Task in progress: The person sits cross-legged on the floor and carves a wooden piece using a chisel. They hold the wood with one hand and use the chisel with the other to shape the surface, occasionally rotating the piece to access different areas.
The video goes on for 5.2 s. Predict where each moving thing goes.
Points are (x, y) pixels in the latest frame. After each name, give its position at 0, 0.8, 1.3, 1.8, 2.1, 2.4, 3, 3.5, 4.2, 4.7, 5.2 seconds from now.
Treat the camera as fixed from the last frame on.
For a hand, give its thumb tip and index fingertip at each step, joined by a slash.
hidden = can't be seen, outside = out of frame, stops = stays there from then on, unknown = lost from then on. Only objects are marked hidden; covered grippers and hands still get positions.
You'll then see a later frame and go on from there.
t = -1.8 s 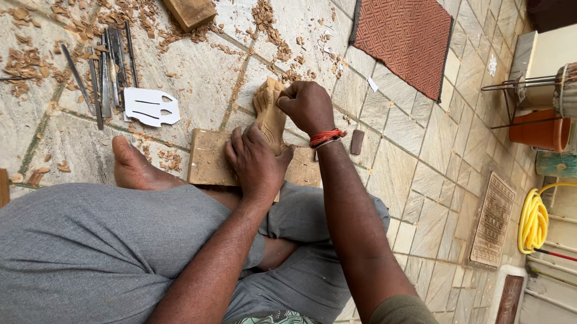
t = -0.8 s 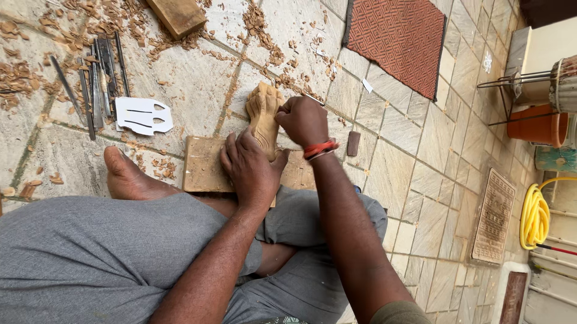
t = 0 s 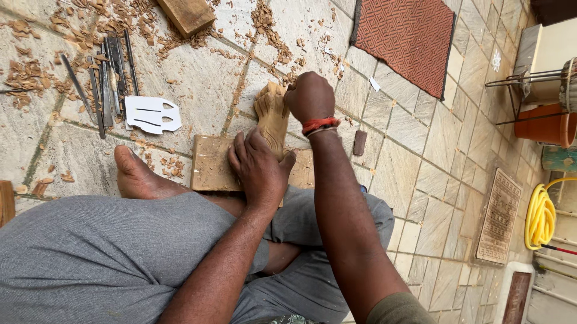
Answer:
carved wooden paw-foot leg: (272, 131) (272, 133) (272, 133) (272, 136) (272, 139) (269, 140) (272, 146) (267, 150) (257, 149) (206, 131) (184, 104)
folded maroon sandpaper piece: hidden hidden hidden (305, 84) (284, 94) (294, 100) (284, 98) (283, 100) (292, 108) (298, 147) (273, 134)
left hand: (295, 154)/(257, 129) (295, 154)/(255, 130) (293, 155)/(256, 132) (293, 159)/(257, 132) (292, 161)/(257, 134) (291, 158)/(252, 132) (292, 149)/(253, 111) (279, 142)/(249, 100) (270, 149)/(247, 104) (227, 138)/(238, 120) (224, 132)/(226, 95)
right hand: (293, 91)/(294, 92) (289, 104)/(291, 107) (282, 97)/(284, 101) (305, 87)/(306, 84) (292, 91)/(290, 87) (297, 95)/(295, 93) (287, 96)/(285, 94) (286, 98)/(287, 93) (295, 106)/(294, 109) (301, 135)/(300, 136) (276, 127)/(276, 123)

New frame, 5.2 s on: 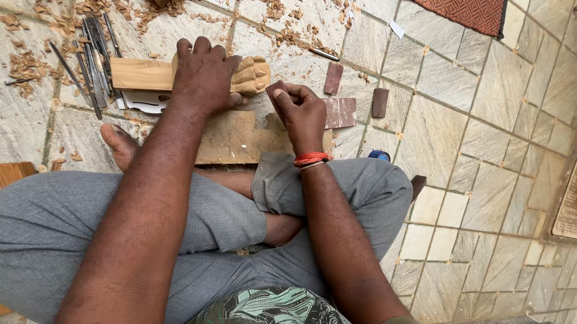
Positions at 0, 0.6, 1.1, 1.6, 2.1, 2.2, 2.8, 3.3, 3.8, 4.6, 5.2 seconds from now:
carved wooden paw-foot leg: (191, 76) (200, 82) (199, 83) (199, 82) (198, 81) (199, 82) (198, 81) (200, 81) stops
folded maroon sandpaper piece: (278, 99) (268, 93) (270, 102) (269, 106) (266, 102) (264, 92) (266, 90) (268, 90) (268, 76) (266, 87) (266, 80)
left hand: (233, 101)/(231, 63) (232, 85)/(229, 69) (231, 84)/(229, 69) (231, 83)/(228, 67) (230, 84)/(228, 69) stops
right hand: (278, 91)/(282, 88) (268, 89)/(274, 90) (272, 89)/(274, 90) (272, 91)/(275, 94) (268, 91)/(272, 92) (266, 91)/(270, 91) (267, 89)/(271, 88) (270, 89)/(275, 89) (270, 75)/(274, 77) (269, 76)/(273, 78) (267, 75)/(271, 74)

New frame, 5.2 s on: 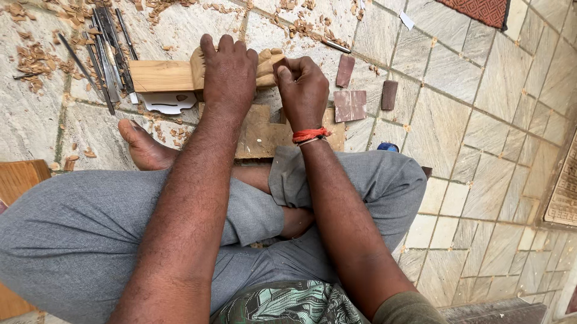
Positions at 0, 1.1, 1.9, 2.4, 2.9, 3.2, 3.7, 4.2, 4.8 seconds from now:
folded maroon sandpaper piece: (279, 69) (280, 67) (286, 76) (287, 77) (278, 51) (278, 56) (281, 45) (277, 41) (271, 42)
right hand: (281, 64)/(285, 63) (287, 61)/(289, 60) (287, 76)/(293, 75) (289, 73)/(293, 74) (281, 46)/(287, 48) (282, 44)/(286, 46) (286, 36)/(289, 34) (277, 34)/(277, 48) (273, 36)/(281, 48)

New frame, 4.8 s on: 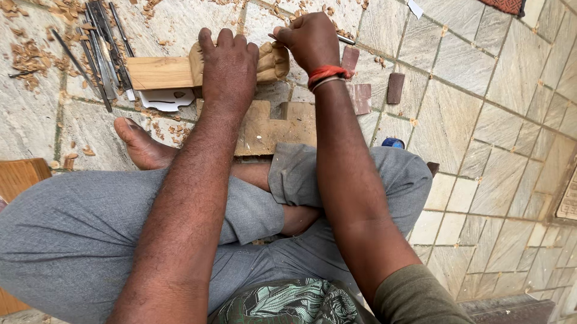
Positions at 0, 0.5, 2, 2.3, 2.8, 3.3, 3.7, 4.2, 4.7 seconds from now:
carved wooden paw-foot leg: (207, 68) (208, 69) (209, 73) (210, 72) (214, 63) (242, 48) (240, 52) (248, 63) (243, 64)
folded maroon sandpaper piece: (274, 37) (280, 39) (281, 44) (283, 43) (292, 45) (305, 118) (286, 128) (281, 122) (274, 131)
left hand: (240, 70)/(241, 54) (237, 69)/(239, 53) (245, 80)/(242, 57) (242, 74)/(241, 55) (245, 75)/(251, 62) (250, 86)/(263, 78) (266, 52)/(246, 14) (262, 54)/(247, 18) (260, 55)/(249, 23)
right hand: (276, 31)/(284, 43) (282, 32)/(288, 46) (287, 41)/(287, 52) (287, 46)/(293, 55) (296, 52)/(293, 40) (306, 108)/(302, 93) (285, 128)/(292, 117) (281, 129)/(292, 113) (277, 135)/(284, 118)

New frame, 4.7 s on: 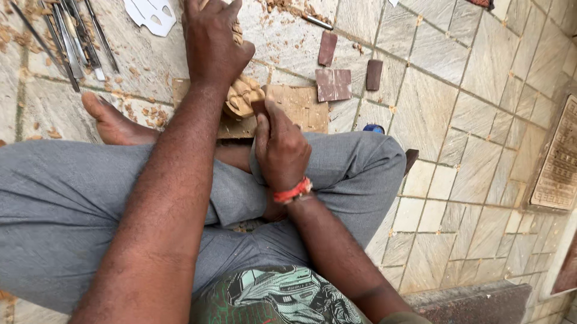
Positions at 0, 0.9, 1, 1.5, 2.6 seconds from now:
folded maroon sandpaper piece: (259, 107) (261, 99) (261, 98) stops

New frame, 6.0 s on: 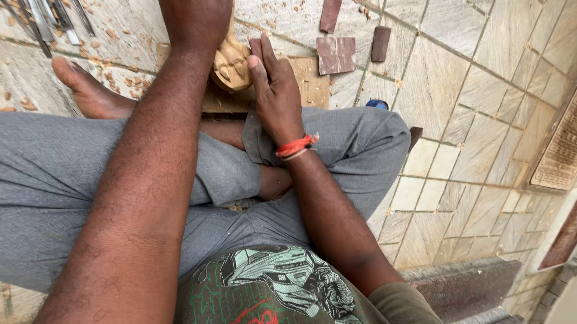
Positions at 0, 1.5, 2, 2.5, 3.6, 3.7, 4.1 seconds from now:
carved wooden paw-foot leg: hidden outside (196, 3) outside (212, 4) stops
folded maroon sandpaper piece: (256, 50) (244, 45) (255, 85) (270, 69) (252, 99) hidden hidden
right hand: (252, 68)/(267, 42) (248, 62)/(256, 38) (252, 90)/(268, 64) (265, 80)/(280, 55) (240, 84)/(237, 67) (238, 80)/(235, 64) (237, 75)/(231, 60)

